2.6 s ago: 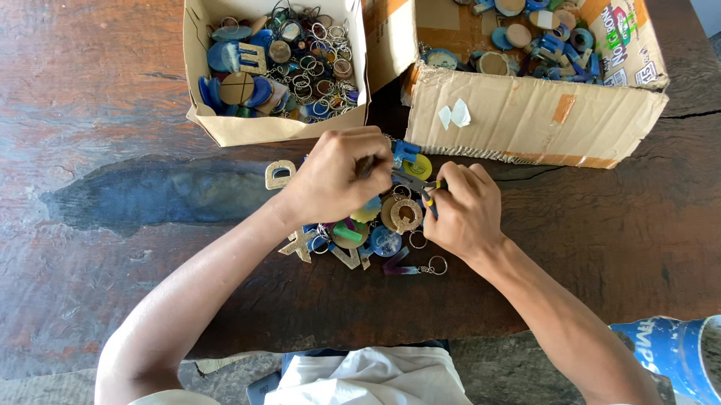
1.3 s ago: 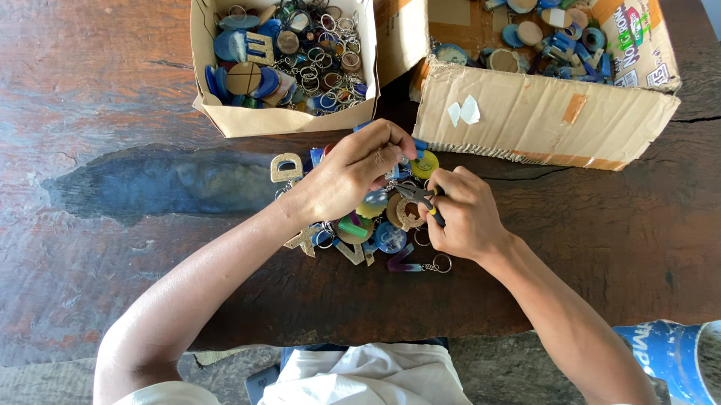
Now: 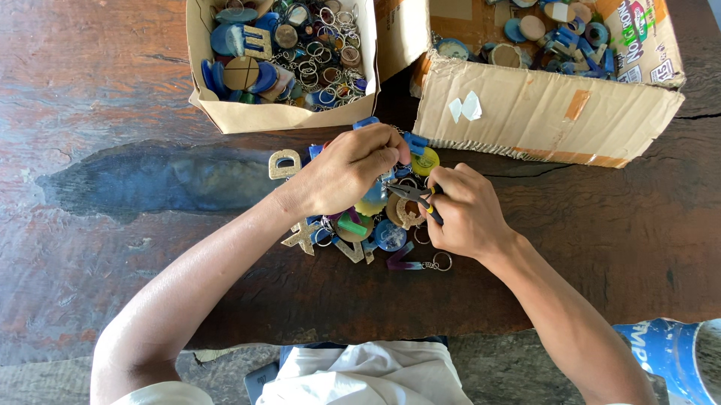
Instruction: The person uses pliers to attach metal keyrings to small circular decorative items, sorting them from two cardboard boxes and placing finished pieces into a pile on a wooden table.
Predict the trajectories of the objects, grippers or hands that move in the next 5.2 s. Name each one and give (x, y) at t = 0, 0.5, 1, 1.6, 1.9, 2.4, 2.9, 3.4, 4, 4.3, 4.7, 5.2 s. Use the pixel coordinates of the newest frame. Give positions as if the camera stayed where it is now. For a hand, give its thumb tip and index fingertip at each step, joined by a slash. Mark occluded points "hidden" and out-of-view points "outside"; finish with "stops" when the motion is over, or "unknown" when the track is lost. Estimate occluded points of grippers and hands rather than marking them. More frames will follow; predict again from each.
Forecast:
pliers with black and yellow handles: (421, 197) (435, 176) (435, 178) (432, 184) (431, 188) (447, 193) (436, 194) (451, 184) (463, 162) (455, 155) stops
metal keyring with chain: (389, 181) (397, 166) (406, 169) (409, 179) (413, 182) (417, 184) (420, 192) (400, 180) hidden hidden hidden hidden
small beige and blue charm: (400, 170) hidden hidden (410, 191) (416, 196) (419, 200) (412, 213) (400, 194) hidden hidden hidden hidden
left hand: (393, 148)/(401, 165) (389, 136)/(399, 139) (399, 157)/(410, 149) (403, 169)/(410, 162) (410, 178)/(414, 170) (410, 182)/(415, 176) (413, 191)/(421, 190) (398, 184)/(399, 179) (316, 60)/(335, 55) (299, 65)/(303, 64) (296, 67)/(296, 68) (306, 36)/(294, 49)
right hand: (429, 200)/(443, 216) (442, 190)/(444, 205) (443, 186)/(441, 205) (436, 201)/(427, 185) (440, 197)/(438, 207) (431, 205)/(422, 196) (431, 204)/(427, 202) (440, 192)/(417, 177) (447, 183)/(430, 156) (441, 182)/(424, 157) stops

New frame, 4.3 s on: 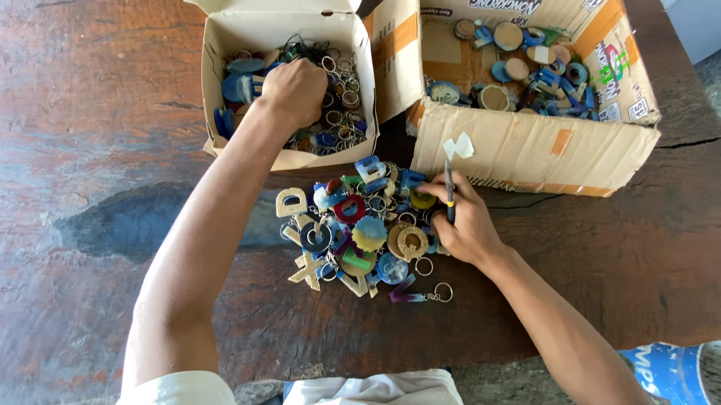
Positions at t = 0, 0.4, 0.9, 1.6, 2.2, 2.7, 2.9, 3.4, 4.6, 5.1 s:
pliers with black and yellow handles: (449, 189) (451, 188) (449, 184) (463, 193) (510, 204) (501, 198) (481, 186) (479, 183) (446, 201) (448, 207)
metal keyring with chain: hidden hidden (326, 98) (367, 103) (449, 194) (434, 199) (429, 202) (432, 212) (429, 202) (432, 197)
left hand: (301, 106)/(305, 105) (298, 108)/(299, 109) (308, 84)/(298, 97) (361, 95)/(375, 86) (451, 189)/(460, 184) (429, 190)/(433, 187) (423, 189)/(431, 181) (432, 201)/(431, 200) (430, 188)/(432, 184) (431, 190)/(435, 188)
right hand: (438, 214)/(421, 191) (439, 213)/(421, 192) (438, 209)/(421, 192) (432, 198)/(424, 184) (440, 209)/(441, 198) (435, 208)/(431, 204) (435, 202)/(429, 211) (438, 199)/(434, 209) (447, 216)/(433, 197) (447, 222)/(421, 223)

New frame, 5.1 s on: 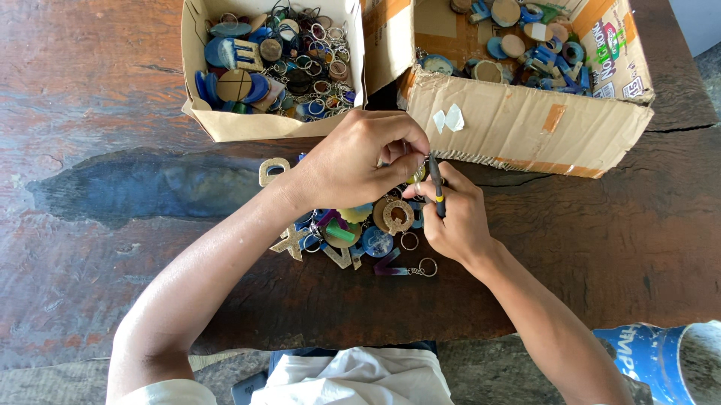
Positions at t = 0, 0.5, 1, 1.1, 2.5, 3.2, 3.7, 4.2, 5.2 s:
left hand: (416, 157)/(421, 155) (413, 155)/(420, 153) (411, 152)/(417, 148) (413, 150)/(417, 146) (411, 152)/(412, 155) (417, 163)/(419, 168) (421, 166)/(421, 170) (418, 159)/(419, 158) (416, 161)/(417, 155)
right hand: (434, 197)/(408, 197) (432, 197)/(407, 196) (431, 199)/(407, 199) (431, 198)/(408, 200) (435, 193)/(428, 214) (446, 181)/(440, 200) (450, 175)/(449, 198) (438, 180)/(425, 191) (436, 183)/(422, 191)

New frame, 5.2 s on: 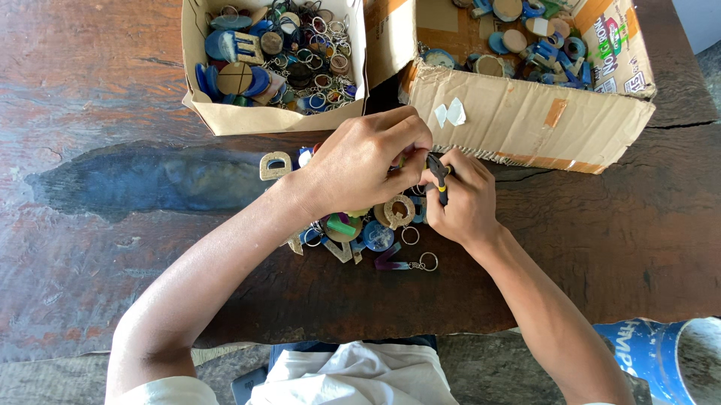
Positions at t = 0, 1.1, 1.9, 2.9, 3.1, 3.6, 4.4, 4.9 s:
pliers with black and yellow handles: (438, 173) (404, 188) (423, 172) (402, 191) (409, 189) (415, 191) stops
metal keyring with chain: hidden (376, 179) hidden (377, 186) (379, 186) (389, 188) (389, 182) (389, 180)
pale pink resin disc: hidden hidden (562, 30) (495, 61) (424, 120) (406, 147) stops
left hand: (420, 154)/(421, 148) (438, 40)/(442, 43) (507, 65)/(521, 52) (494, 63)/(488, 68) (424, 122)/(424, 118) (409, 150)/(399, 143) (399, 150)/(395, 138) (401, 151)/(399, 138)
right hand: (438, 178)/(424, 186) (412, 190)/(418, 204) (413, 207)/(419, 214) (413, 194)/(416, 205) (409, 192)/(408, 199) (414, 189)/(411, 198) stops

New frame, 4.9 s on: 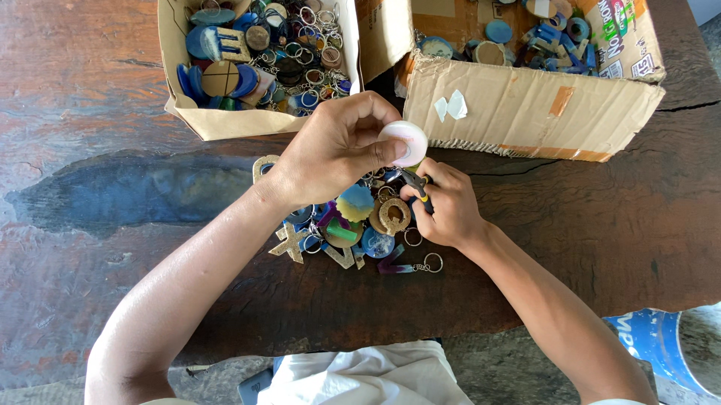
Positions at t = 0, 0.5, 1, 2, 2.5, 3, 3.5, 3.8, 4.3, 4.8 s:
pliers with black and yellow handles: (417, 183) (422, 178) (418, 181) (417, 178) (419, 182) (421, 182) (439, 185) (423, 189) stops
metal keyring with chain: (390, 178) (397, 172) (401, 162) (401, 175) (404, 181) (405, 174) (409, 173) (414, 181) (409, 192) (405, 194)
pale pink resin disc: (403, 144) (394, 153) (393, 180) hidden hidden (405, 192) (403, 188) (403, 196) (396, 210) (393, 211)
left hand: (403, 151)/(401, 137) (389, 163)/(394, 150) (389, 162)/(397, 156) (398, 167)/(400, 164) (402, 171)/(406, 167) (403, 172)/(405, 166) (403, 171)/(406, 167) (405, 178)/(409, 175) (403, 191)/(409, 192) (396, 188)/(403, 193)
right hand: (417, 189)/(408, 196) (423, 191)/(411, 201) (419, 190)/(407, 201) (412, 189)/(413, 185) (415, 191)/(404, 160) (421, 196)/(412, 199) (416, 193)/(412, 190) (409, 197)/(406, 193) (410, 187)/(396, 160) (412, 190)/(405, 176)

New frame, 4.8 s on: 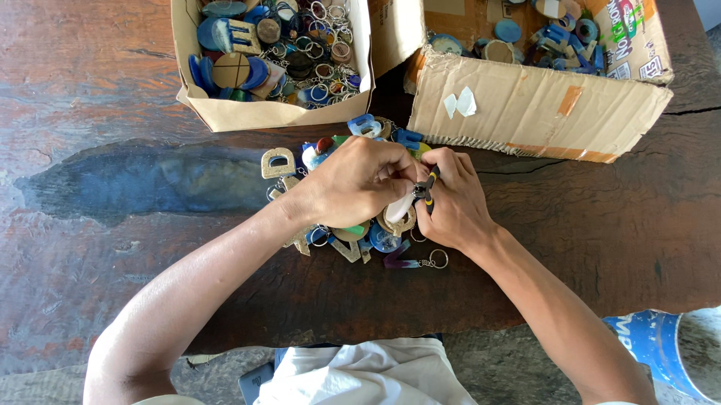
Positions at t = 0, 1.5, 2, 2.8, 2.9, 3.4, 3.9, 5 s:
pliers with black and yellow handles: (426, 189) (466, 151) (465, 151) (451, 160) (446, 160) (453, 174) (457, 165) (527, 140)
pale pink resin disc: (399, 207) (334, 140) (334, 140) (334, 140) (334, 140) (334, 140) hidden hidden
metal keyring with chain: hidden hidden hidden outside outside outside outside (485, 62)
left hand: (406, 182)/(412, 187) (303, 58)/(314, 53) (327, 68)/(321, 67) outside outside (509, 8)/outside (533, 15)/outside (454, 140)/(524, 37)
right hand: (419, 186)/(412, 172) (445, 165)/(430, 132) (444, 166)/(429, 132) (433, 168)/(423, 137) (431, 170)/(421, 140) (431, 171)/(435, 138) (441, 166)/(447, 121) (468, 143)/(472, 111)

